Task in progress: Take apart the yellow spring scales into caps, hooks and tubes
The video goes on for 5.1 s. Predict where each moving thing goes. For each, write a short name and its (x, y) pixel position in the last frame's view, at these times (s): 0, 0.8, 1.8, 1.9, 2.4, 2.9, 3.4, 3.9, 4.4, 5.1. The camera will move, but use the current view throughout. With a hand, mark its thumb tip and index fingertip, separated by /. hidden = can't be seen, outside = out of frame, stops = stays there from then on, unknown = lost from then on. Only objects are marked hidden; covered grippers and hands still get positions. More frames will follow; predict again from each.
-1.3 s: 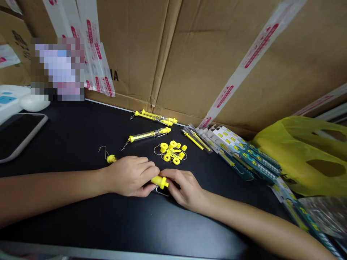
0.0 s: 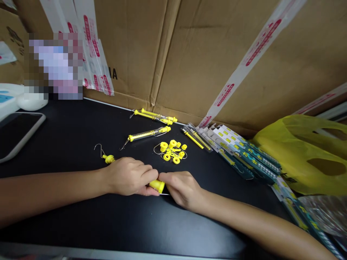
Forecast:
yellow spring scale with hook: (111, 160) (110, 159) (114, 157) (114, 157) (111, 159) (114, 157) (115, 157) (116, 157) (128, 161) (134, 153)
metal hanging loop: (164, 194) (165, 194) (166, 196) (166, 197) (165, 192) (162, 169) (184, 153) hidden hidden hidden
yellow end cap: (158, 186) (158, 185) (158, 184) (158, 185) (158, 180) (159, 177) (160, 177) (161, 175) (160, 174) (165, 168)
clear plastic tube: hidden hidden hidden hidden hidden hidden hidden hidden (140, 167) (142, 157)
yellow slotted spring anchor: hidden hidden hidden hidden hidden hidden hidden hidden (138, 165) (150, 161)
left hand: (159, 191)/(147, 179) (159, 193)/(146, 178) (160, 194)/(155, 172) (161, 196)/(153, 174) (165, 195)/(149, 179) (163, 188)/(150, 171) (162, 185)/(152, 170) (160, 179)/(151, 171) (109, 152)/(121, 141) (109, 138)/(107, 142)
right hand: (167, 183)/(156, 181) (164, 181)/(156, 180) (166, 182)/(156, 179) (166, 183)/(157, 182) (165, 175)/(158, 176) (167, 168)/(161, 164) (181, 146)/(183, 145) (178, 148)/(181, 148) (161, 183)/(166, 170) (166, 173)/(168, 169)

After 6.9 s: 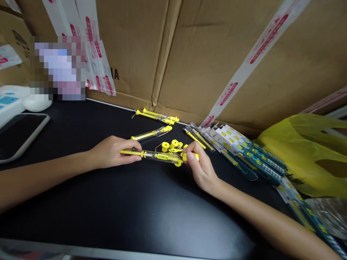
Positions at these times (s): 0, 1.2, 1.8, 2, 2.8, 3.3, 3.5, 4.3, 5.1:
yellow spring scale with hook: (149, 155) (149, 152) (144, 163) (144, 165) (146, 158) (146, 157) (146, 156) (146, 154) (147, 158)
yellow end cap: (190, 157) (190, 149) stops
clear plastic tube: (162, 157) (160, 156) (152, 167) (152, 168) (154, 161) (154, 161) (153, 159) (154, 157) (154, 162)
yellow slotted spring anchor: (167, 157) (166, 157) (159, 171) (160, 172) (164, 164) (164, 165) (164, 164) (163, 161) (164, 166)
left hand: (139, 158)/(139, 153) (138, 154)/(140, 149) (137, 148)/(136, 150) (137, 150)/(137, 152) (139, 158)/(136, 154) (139, 157)/(135, 154) (138, 155)/(136, 152) (138, 154)/(136, 151) (139, 158)/(137, 154)
right hand: (188, 153)/(188, 159) (196, 151)/(192, 145) (170, 181)/(171, 173) (166, 178)/(169, 173) (169, 174)/(173, 168) (171, 172)/(172, 170) (173, 171)/(176, 169) (183, 151)/(183, 148) (170, 174)/(167, 160)

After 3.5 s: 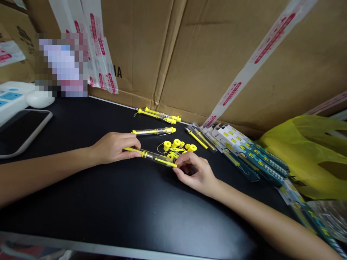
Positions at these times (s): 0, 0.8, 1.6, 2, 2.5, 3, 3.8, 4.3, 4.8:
yellow spring scale with hook: (147, 155) (148, 152) (148, 157) (152, 154) (148, 150) (144, 148) (143, 150) (143, 150) (145, 153)
clear plastic tube: (156, 157) (156, 155) (156, 160) (160, 156) (169, 151) (190, 141) (197, 133) (193, 134) (192, 135)
yellow slotted spring anchor: (166, 162) (165, 159) (166, 165) (172, 159) (171, 153) (169, 147) (158, 160) (155, 160) (156, 163)
left hand: (140, 153)/(137, 151) (140, 152)/(138, 150) (141, 157)/(139, 152) (139, 155)/(146, 151) (142, 154)/(147, 147) (140, 150)/(143, 147) (141, 153)/(144, 151) (140, 153)/(143, 150) (141, 154)/(146, 152)
right hand: (175, 170)/(178, 167) (185, 150)/(185, 147) (172, 173)/(169, 159) (175, 164)/(173, 159) (181, 156)/(179, 152) (212, 137)/(208, 137) (197, 137)/(196, 131) (194, 141)/(192, 133) (192, 140)/(195, 137)

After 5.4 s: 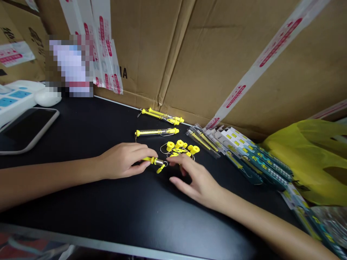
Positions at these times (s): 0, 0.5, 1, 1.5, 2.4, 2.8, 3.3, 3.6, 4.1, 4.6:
yellow spring scale with hook: (151, 160) (154, 166) (155, 169) (155, 170) (155, 170) (153, 173) (157, 175) stops
yellow slotted spring anchor: (161, 168) (163, 175) (169, 176) (167, 173) (164, 174) (166, 179) (164, 179) (164, 180) stops
left hand: (148, 162)/(156, 158) (152, 169)/(163, 162) (153, 171)/(160, 168) (154, 172)/(159, 168) (155, 171)/(156, 167) (156, 177)/(156, 173) stops
right hand: (173, 180)/(168, 162) (166, 182)/(166, 178) (167, 180)/(165, 183) (170, 178)/(167, 172) (166, 180)/(163, 176) (164, 184)/(162, 180) (166, 179)/(165, 185) (167, 177)/(167, 187) (163, 187)/(166, 180) (163, 184)/(170, 190)

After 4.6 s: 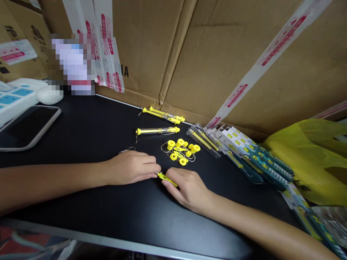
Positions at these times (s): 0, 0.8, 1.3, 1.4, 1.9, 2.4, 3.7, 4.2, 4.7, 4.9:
yellow spring scale with hook: (156, 173) (158, 172) (159, 171) (158, 171) (155, 170) (155, 171) (162, 165) (156, 159) (159, 166) (158, 167)
yellow slotted spring anchor: (166, 179) (165, 174) (166, 173) (168, 171) (183, 152) stops
left hand: (156, 175)/(157, 171) (155, 174)/(155, 171) (155, 173)/(155, 171) (154, 173)/(155, 170) (154, 172)/(157, 169) (155, 173)/(157, 169) (154, 169)/(163, 162) (154, 165)/(159, 153) (154, 169)/(158, 169) (154, 169)/(154, 169)
right hand: (164, 182)/(170, 188) (167, 177)/(173, 188) (169, 173)/(175, 189) (170, 170)/(177, 188) (182, 151)/(183, 153) (181, 150)/(183, 149) (171, 176)/(170, 169) (173, 169)/(174, 167) (168, 177)/(163, 167) (166, 183)/(167, 177)

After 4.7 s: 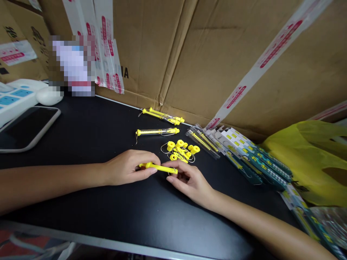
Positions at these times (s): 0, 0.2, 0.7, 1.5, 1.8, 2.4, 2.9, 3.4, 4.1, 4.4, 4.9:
yellow spring scale with hook: (159, 168) (158, 168) (158, 169) (161, 174) (160, 171) (159, 182) (161, 177) (161, 178) (168, 176) (167, 175) (166, 178)
left hand: (154, 170)/(158, 170) (154, 170)/(154, 171) (154, 170)/(163, 169) (156, 175)/(160, 174) (156, 171)/(159, 170) (159, 202)/(149, 180) (160, 196)/(155, 178) (160, 196)/(150, 178) (167, 195)/(158, 174) (170, 196)/(157, 175) (169, 198)/(156, 177)
right hand: (168, 179)/(163, 168) (166, 184)/(167, 178) (165, 187)/(165, 187) (162, 190)/(160, 187) (161, 198)/(159, 191) (162, 196)/(162, 195) (168, 174)/(167, 180) (168, 173)/(170, 181) (170, 168)/(173, 179) (170, 168)/(176, 178) (168, 174)/(176, 185)

